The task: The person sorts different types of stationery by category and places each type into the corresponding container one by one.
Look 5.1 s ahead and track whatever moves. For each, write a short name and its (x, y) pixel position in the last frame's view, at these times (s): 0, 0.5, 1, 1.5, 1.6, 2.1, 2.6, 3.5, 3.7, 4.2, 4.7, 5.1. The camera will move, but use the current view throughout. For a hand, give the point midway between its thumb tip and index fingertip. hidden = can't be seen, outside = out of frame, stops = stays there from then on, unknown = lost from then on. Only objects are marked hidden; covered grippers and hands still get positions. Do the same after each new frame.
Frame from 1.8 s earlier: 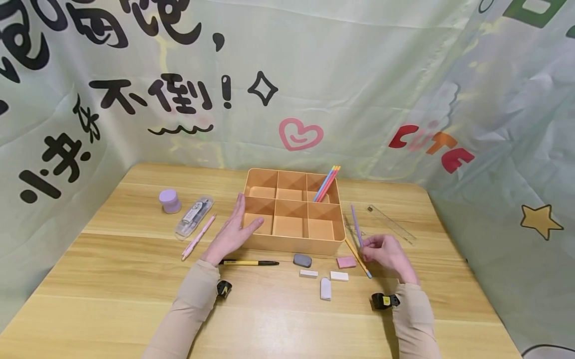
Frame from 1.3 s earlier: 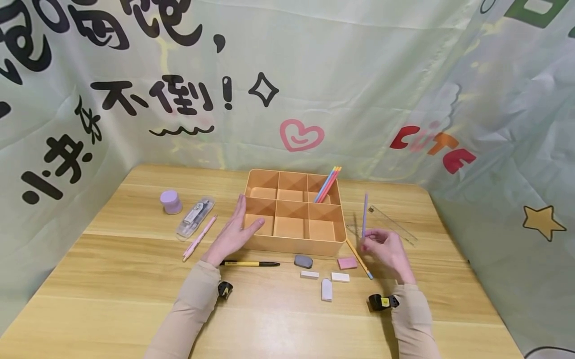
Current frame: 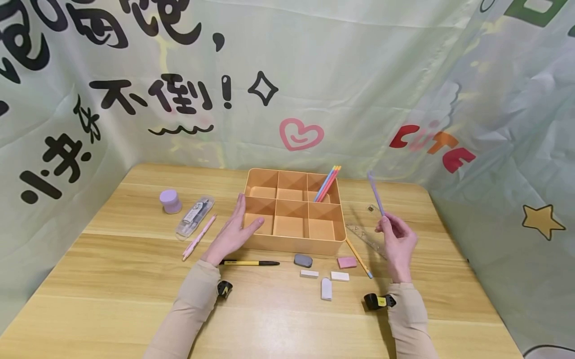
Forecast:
purple pencil: (378, 199) (379, 198) (371, 184) (360, 178) (357, 178) (350, 176) (337, 185) (330, 186) stops
right hand: (388, 216) (399, 211) (399, 192) (383, 171) (381, 168) (367, 161) (353, 169) (347, 177) (351, 180) (363, 203) (368, 230) (367, 251)

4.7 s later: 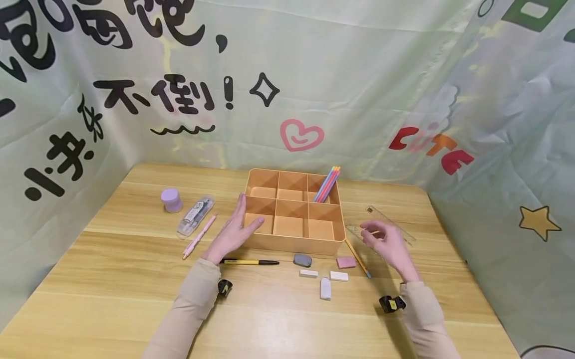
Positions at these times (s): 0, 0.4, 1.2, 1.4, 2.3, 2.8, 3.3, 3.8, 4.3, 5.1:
yellow pencil with blue end: (358, 257) (358, 257) (357, 257) (358, 257) (360, 241) (361, 231) (366, 213) (365, 199) (351, 193) (351, 171)
right hand: (368, 230) (366, 251) (364, 261) (363, 262) (370, 261) (368, 251) (367, 232) (370, 216) (371, 199) (371, 162)

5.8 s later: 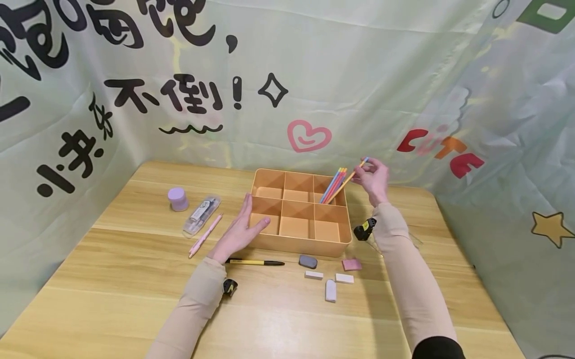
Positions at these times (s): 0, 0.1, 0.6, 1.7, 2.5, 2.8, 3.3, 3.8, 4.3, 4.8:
right hand: (363, 163) (361, 165) (352, 175) (348, 207) stops

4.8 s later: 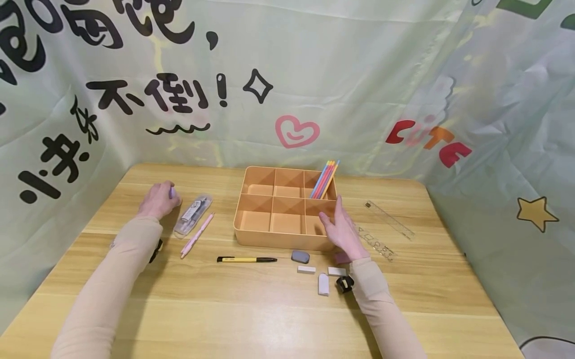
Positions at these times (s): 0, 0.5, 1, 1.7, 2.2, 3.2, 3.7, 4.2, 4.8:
round purple pencil sharpener: (172, 193) (198, 181) (237, 169) (260, 173) hidden hidden hidden hidden (264, 189)
left hand: (178, 192) (204, 175) (245, 165) (268, 172) unknown

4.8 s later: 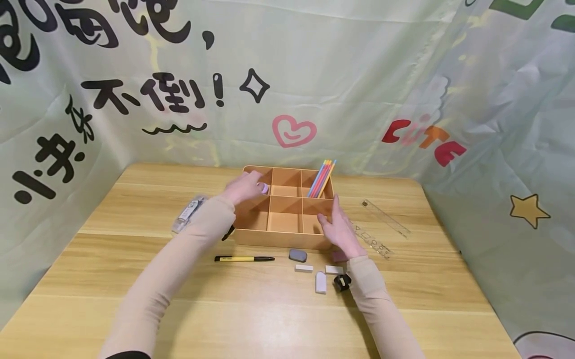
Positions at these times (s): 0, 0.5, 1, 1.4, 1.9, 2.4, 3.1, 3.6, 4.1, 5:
clear plastic compass case: (188, 213) (188, 213) (188, 213) (188, 213) (190, 215) (190, 215) (189, 215) (187, 212) (185, 208) (185, 195)
left hand: (267, 182) (239, 178) (209, 194) (192, 204) (185, 218) (185, 222) (182, 224) (179, 221) (177, 217) (175, 203)

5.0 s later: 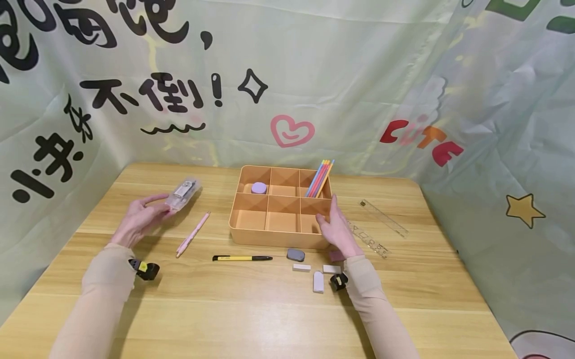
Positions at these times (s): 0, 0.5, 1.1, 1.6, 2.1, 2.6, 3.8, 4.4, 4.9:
clear plastic compass case: (182, 194) (190, 187) (210, 175) (229, 173) (249, 175) (263, 179) (274, 187) stops
left hand: (173, 203) (179, 191) (195, 178) (214, 173) (234, 173) (252, 173) (271, 180) stops

